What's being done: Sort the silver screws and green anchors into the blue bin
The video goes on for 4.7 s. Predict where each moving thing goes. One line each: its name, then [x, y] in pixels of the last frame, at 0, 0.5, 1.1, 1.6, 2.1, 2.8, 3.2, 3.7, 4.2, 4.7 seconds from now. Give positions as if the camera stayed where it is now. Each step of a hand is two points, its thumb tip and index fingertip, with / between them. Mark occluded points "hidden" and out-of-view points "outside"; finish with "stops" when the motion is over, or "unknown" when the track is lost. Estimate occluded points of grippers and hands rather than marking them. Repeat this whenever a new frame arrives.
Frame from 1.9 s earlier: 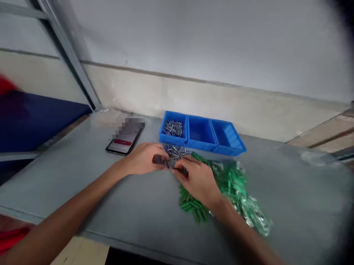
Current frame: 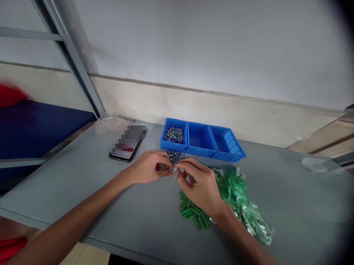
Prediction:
silver screw: [174, 169] [175, 162] [176, 164] [174, 163] [185, 147] hidden hidden hidden hidden hidden
silver screw: hidden hidden hidden hidden hidden hidden [167, 172] [172, 171] [175, 164] [175, 166]
left hand: [172, 172]/[174, 171] [173, 164]/[175, 165] [173, 168]/[174, 168] [174, 165]/[170, 171] [172, 157]/[162, 170] [168, 160]/[153, 166] [164, 167]/[164, 164] [170, 162]/[165, 163] [172, 164]/[171, 164] [174, 168]/[175, 170]
right hand: [182, 171]/[174, 168] [182, 165]/[177, 163] [181, 165]/[176, 163] [181, 165]/[176, 162] [193, 154]/[189, 150] [186, 163]/[182, 162] [176, 175]/[174, 176] [180, 172]/[176, 175] [182, 167]/[178, 171] [182, 168]/[178, 169]

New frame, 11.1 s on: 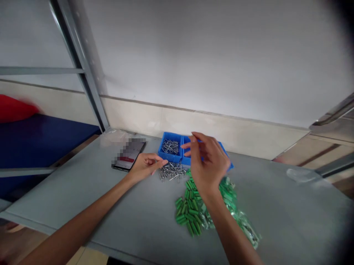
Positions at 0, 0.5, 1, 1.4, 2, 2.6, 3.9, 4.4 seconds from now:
silver screw: hidden hidden hidden hidden hidden [175, 175] [174, 171] [172, 165]
left hand: [167, 162]/[165, 165] [166, 167]/[164, 166] [159, 179]/[161, 179] [161, 179]/[165, 175] [161, 176]/[164, 175] [173, 174]/[173, 173] [169, 177]/[169, 178] [167, 165]/[166, 172]
right hand: [195, 140]/[190, 133] [179, 180]/[174, 179] [166, 179]/[163, 180] [171, 177]/[167, 176] [170, 176]/[169, 176] [182, 178]/[177, 180] [183, 170]/[177, 166] [183, 170]/[179, 169]

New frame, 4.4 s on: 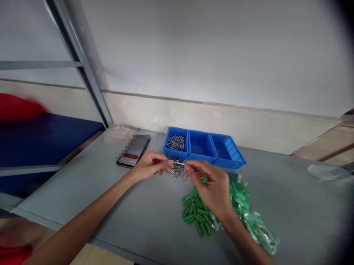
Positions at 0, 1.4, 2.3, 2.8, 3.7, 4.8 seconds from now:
left hand: [174, 163]/[172, 170] [167, 165]/[170, 164] [173, 164]/[176, 161] [176, 168]/[179, 169] [174, 170]/[177, 172] [173, 164]/[177, 167]
right hand: [191, 168]/[187, 167] [190, 172]/[187, 174] [187, 170]/[185, 173] [187, 170]/[185, 168] [189, 168]/[186, 164] [184, 175]/[180, 176]

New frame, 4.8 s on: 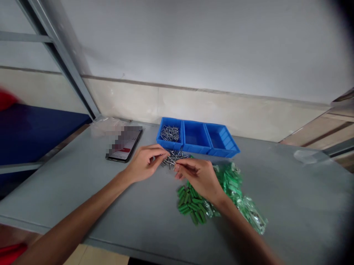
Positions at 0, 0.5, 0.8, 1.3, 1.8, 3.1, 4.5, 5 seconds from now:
silver screw: [173, 161] [175, 159] [176, 159] [175, 132] hidden hidden hidden hidden
left hand: [167, 156]/[171, 158] [169, 162]/[171, 166] [170, 163]/[173, 165] [156, 149]/[159, 150] [160, 152]/[163, 153] [168, 156]/[166, 158] stops
right hand: [178, 167]/[174, 168] [184, 160]/[179, 157] [183, 160]/[180, 158] [180, 132]/[177, 124] [179, 164]/[176, 164] [180, 160]/[178, 157] [182, 156]/[178, 154] [181, 157]/[177, 156]

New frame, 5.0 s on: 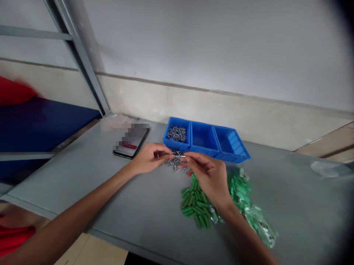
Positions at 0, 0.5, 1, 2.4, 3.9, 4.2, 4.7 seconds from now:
silver screw: [180, 156] [180, 156] [180, 155] [199, 112] hidden hidden hidden
silver screw: hidden hidden hidden hidden [187, 157] [181, 160] [179, 159]
right hand: [188, 158]/[184, 156] [188, 158]/[183, 155] [189, 157]/[186, 155] [207, 117]/[204, 113] [193, 159]/[189, 160] [187, 159]/[185, 161] [185, 161]/[182, 163]

